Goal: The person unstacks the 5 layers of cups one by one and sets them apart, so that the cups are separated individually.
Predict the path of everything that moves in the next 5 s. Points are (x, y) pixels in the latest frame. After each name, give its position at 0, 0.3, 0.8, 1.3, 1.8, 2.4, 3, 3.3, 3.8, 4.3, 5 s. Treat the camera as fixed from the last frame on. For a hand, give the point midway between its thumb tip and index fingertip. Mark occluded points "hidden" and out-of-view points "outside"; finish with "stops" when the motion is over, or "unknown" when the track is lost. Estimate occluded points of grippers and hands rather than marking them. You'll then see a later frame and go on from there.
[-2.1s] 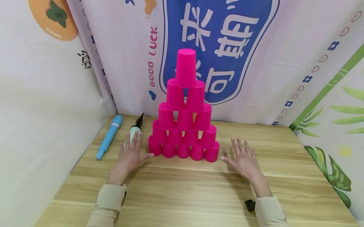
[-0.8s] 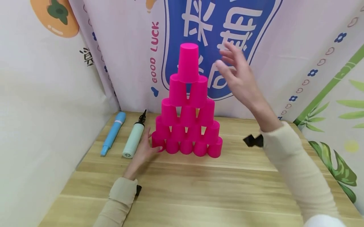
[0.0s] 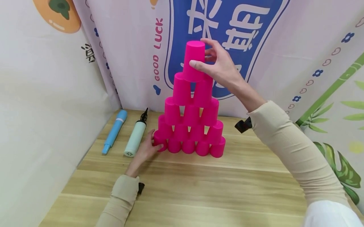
pink plastic cup: (194, 61) (195, 60) (234, 56) (252, 75) (252, 91) (250, 113) (250, 124) stops
right hand: (191, 53) (192, 54) (229, 51) (247, 71) (247, 88) (246, 111) (247, 122) (247, 123) (250, 118) (227, 75) (200, 82)

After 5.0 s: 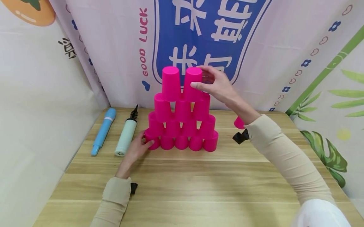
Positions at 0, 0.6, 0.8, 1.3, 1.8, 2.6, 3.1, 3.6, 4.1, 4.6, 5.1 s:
pink plastic cup: (193, 84) (202, 78) (212, 76) (237, 81) (256, 94) (264, 109) (261, 118) (259, 121) stops
right hand: (190, 77) (199, 74) (208, 71) (233, 75) (253, 90) (259, 106) (258, 114) (256, 118) (259, 101) (201, 70) (168, 78)

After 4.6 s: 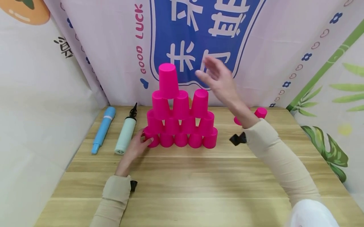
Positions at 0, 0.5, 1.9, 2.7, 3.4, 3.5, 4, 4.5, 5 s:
pink plastic cup: (168, 81) (168, 80) (187, 75) (223, 73) (244, 77) (246, 79) (246, 98) (241, 114) (238, 123)
right hand: (198, 66) (164, 75) (182, 72) (219, 68) (241, 73) (242, 74) (243, 94) (238, 111) (235, 121)

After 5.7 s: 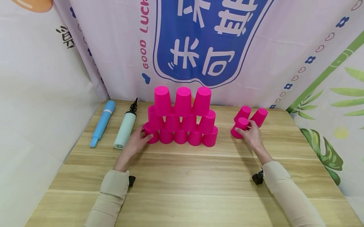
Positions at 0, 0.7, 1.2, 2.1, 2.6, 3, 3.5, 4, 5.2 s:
pink plastic cup: (201, 102) (201, 102) (201, 102) (202, 101) (208, 100) (214, 100) (227, 102) (240, 105) (260, 111)
right hand: (236, 125) (241, 113) (212, 96) (197, 96) (203, 96) (211, 95) (225, 97) (237, 100) (257, 106)

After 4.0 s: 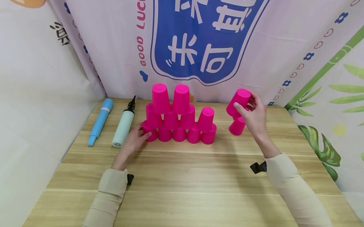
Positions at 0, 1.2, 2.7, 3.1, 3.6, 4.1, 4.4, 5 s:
pink plastic cup: (238, 103) (258, 108) (256, 124) (253, 125) (252, 126) (251, 126) (249, 124) (249, 124)
right hand: (236, 97) (256, 103) (255, 118) (253, 120) (253, 121) (254, 116) (243, 100) (185, 87)

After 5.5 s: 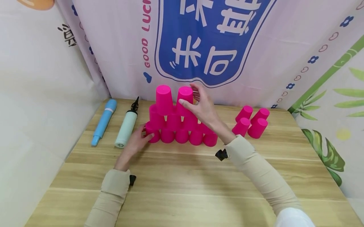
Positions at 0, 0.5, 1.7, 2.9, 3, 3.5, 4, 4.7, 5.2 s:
pink plastic cup: (184, 101) (185, 101) (237, 109) (242, 133) (242, 133) stops
right hand: (180, 93) (181, 95) (234, 103) (239, 126) (239, 127) (239, 127) (240, 129) (237, 106) (176, 93)

